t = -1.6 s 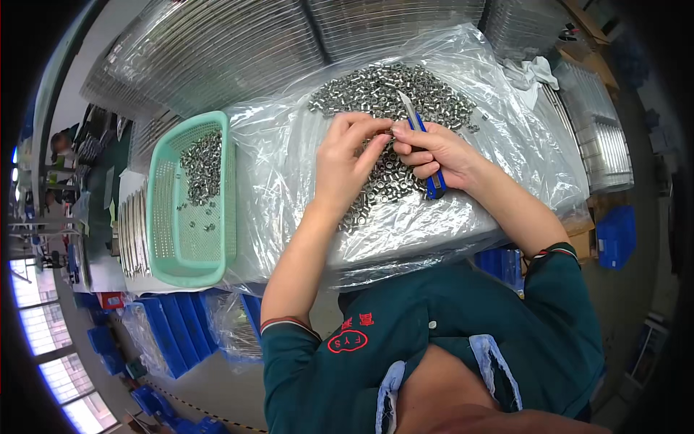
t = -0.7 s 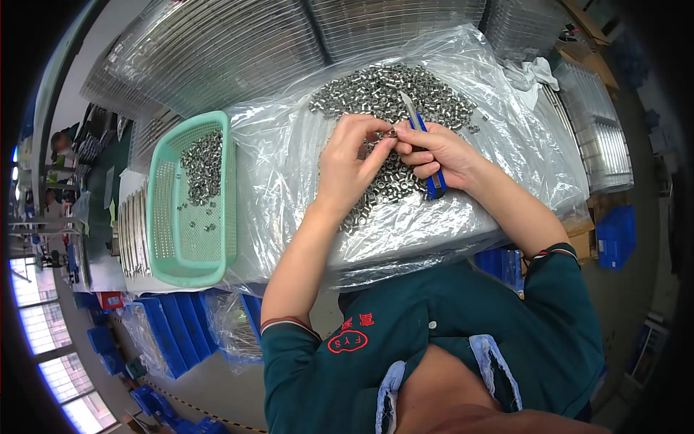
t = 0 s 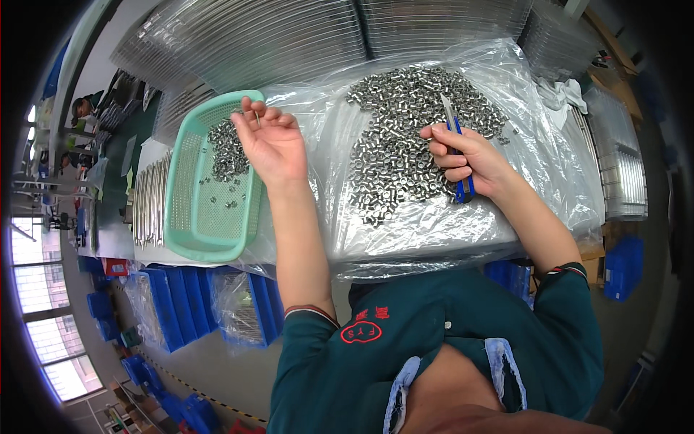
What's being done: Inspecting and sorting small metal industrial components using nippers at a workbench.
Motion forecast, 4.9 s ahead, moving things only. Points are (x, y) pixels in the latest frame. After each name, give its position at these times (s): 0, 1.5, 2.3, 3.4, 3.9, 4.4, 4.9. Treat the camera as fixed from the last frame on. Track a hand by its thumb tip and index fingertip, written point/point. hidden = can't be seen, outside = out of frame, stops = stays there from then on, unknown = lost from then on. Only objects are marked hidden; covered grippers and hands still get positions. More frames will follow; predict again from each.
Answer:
left hand: (230, 116)/(245, 100) (422, 139)/(423, 125) (420, 135)/(422, 122) (419, 138)/(417, 122) (418, 136)/(415, 122) (308, 91)/(314, 86) (359, 133)/(361, 128)

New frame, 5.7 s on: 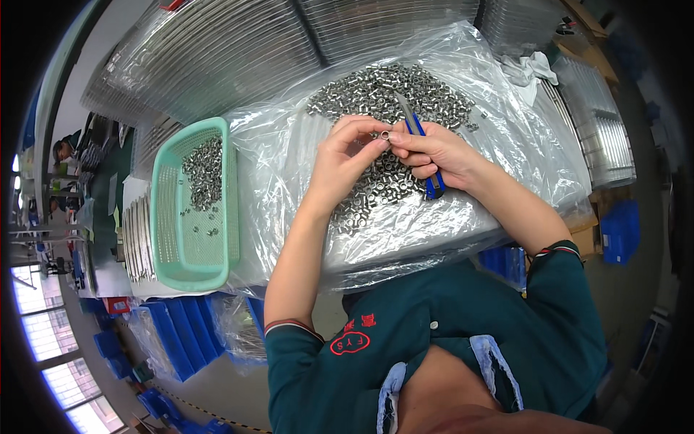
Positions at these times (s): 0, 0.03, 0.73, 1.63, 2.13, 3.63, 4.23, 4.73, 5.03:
blue utility knife: (422, 146) (422, 147) (422, 147) (424, 146) (431, 140) (418, 119) (430, 139) (422, 146) (421, 146)
handful of small metal rings: (385, 136) (385, 136) (390, 131) (385, 130) (375, 126) (365, 122) (367, 124) (385, 132) (385, 132)
left hand: (383, 141)/(384, 129) (383, 141)/(384, 129) (351, 120)/(355, 119) (384, 138)/(381, 125) (375, 134)/(379, 118) (359, 123)/(363, 114) (357, 121)/(369, 115) (382, 137)/(372, 106) (384, 141)/(379, 120)
right hand: (394, 133)/(398, 142) (394, 133)/(398, 142) (397, 121)/(381, 142) (395, 128)/(395, 134) (409, 108)/(388, 125) (409, 119)/(398, 109) (409, 111)/(401, 131) (395, 127)/(401, 140) (395, 126)/(400, 139)

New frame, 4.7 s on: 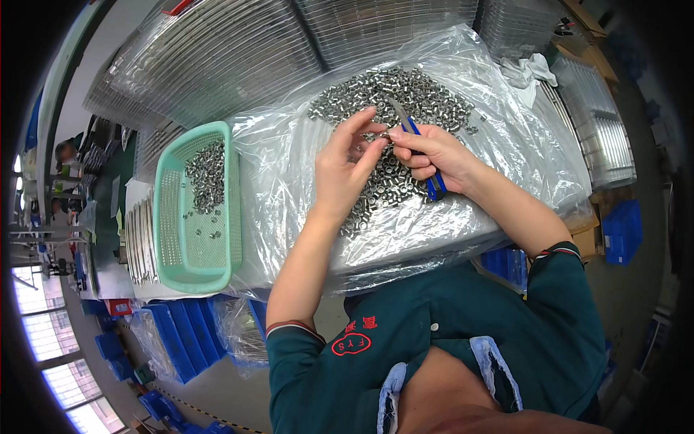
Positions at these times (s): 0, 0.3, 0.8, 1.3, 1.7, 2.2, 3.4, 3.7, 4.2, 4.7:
left hand: (382, 141)/(371, 110) (384, 144)/(378, 124) (389, 145)/(386, 131) (384, 141)/(381, 128) (383, 141)/(380, 129) (372, 136)/(371, 123) (383, 141)/(382, 127) (384, 142)/(383, 126) (369, 134)/(363, 119) (375, 138)/(374, 126)
right hand: (394, 130)/(400, 144) (394, 130)/(400, 143) (395, 130)/(398, 145) (396, 127)/(399, 139) (396, 127)/(397, 141) (398, 124)/(382, 138) (395, 130)/(398, 142) (397, 124)/(399, 139) (397, 125)/(387, 142) (398, 124)/(389, 141)

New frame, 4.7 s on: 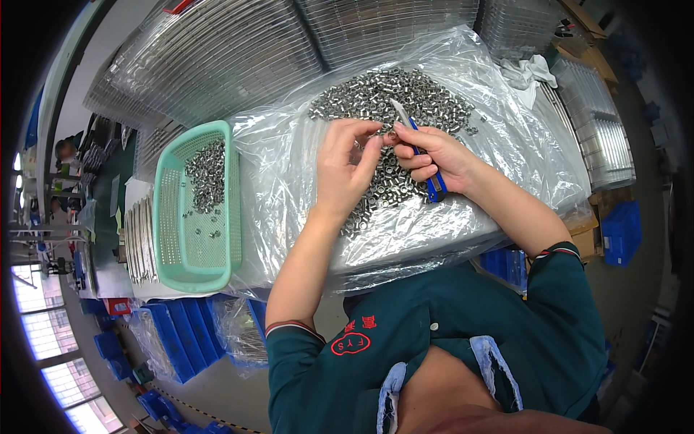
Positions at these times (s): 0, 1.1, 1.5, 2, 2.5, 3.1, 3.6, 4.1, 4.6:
blue utility knife: (422, 150) (422, 148) (421, 146) (419, 150) (422, 149) (426, 146) (414, 163) (417, 160) (432, 136)
left hand: (375, 139)/(374, 126) (385, 142)/(381, 130) (383, 143)/(378, 130) (388, 145)/(380, 130) (389, 145)/(381, 128) (215, 137)/(226, 125) (377, 130)/(377, 126) (316, 114)/(323, 120) (328, 140)/(325, 134)
right hand: (398, 124)/(389, 142) (396, 132)/(391, 136) (395, 133)/(386, 136) (395, 130)/(392, 144) (397, 127)/(390, 142) (405, 119)/(386, 139) (388, 152)/(380, 172) (389, 144)/(378, 164) (418, 99)/(402, 122)

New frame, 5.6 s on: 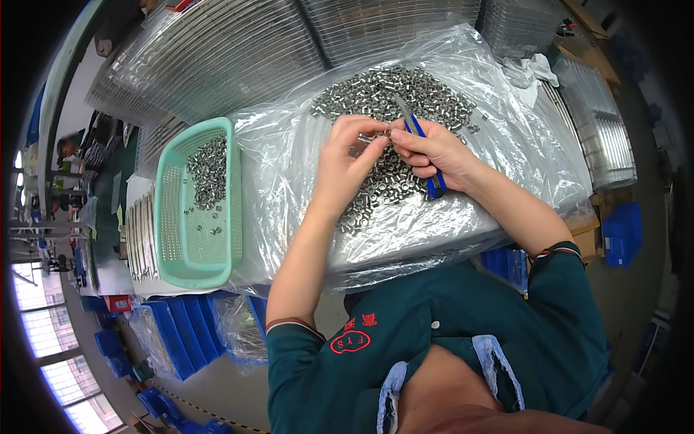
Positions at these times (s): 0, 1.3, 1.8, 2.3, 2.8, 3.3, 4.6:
left hand: (387, 141)/(384, 128) (386, 139)/(385, 125) (388, 140)/(383, 121) (390, 142)/(389, 125) (271, 118)/(269, 107) (327, 129)/(325, 118) (359, 133)/(357, 134)
right hand: (396, 130)/(393, 139) (396, 129)/(398, 137) (397, 128)/(389, 131) (397, 127)/(398, 140) (399, 126)/(379, 136) stops

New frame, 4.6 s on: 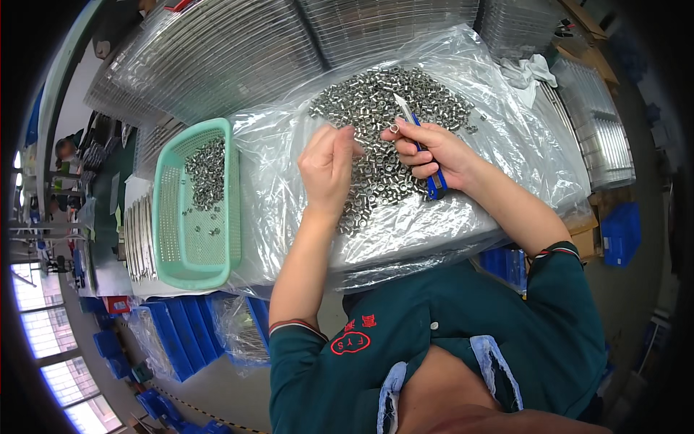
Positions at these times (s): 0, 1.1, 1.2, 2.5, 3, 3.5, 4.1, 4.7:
blue utility knife: (424, 146) (422, 147) (422, 147) (416, 131) (434, 136) (423, 146) stops
handful of small metal rings: (393, 129) (386, 131) (386, 131) (369, 123) (363, 123) (386, 132) stops
left hand: (357, 134)/(355, 134) (387, 139)/(384, 127) (387, 140)/(385, 126) (366, 130)/(363, 120) (355, 128)/(358, 113) (384, 140)/(376, 112) (383, 140)/(377, 112) (383, 139)/(381, 126)
right hand: (399, 121)/(382, 138) (395, 129)/(400, 140) (395, 129)/(400, 139) (404, 133)/(396, 116) (419, 104)/(398, 106) (395, 127)/(399, 145) (395, 127)/(398, 141) (398, 124)/(396, 133)

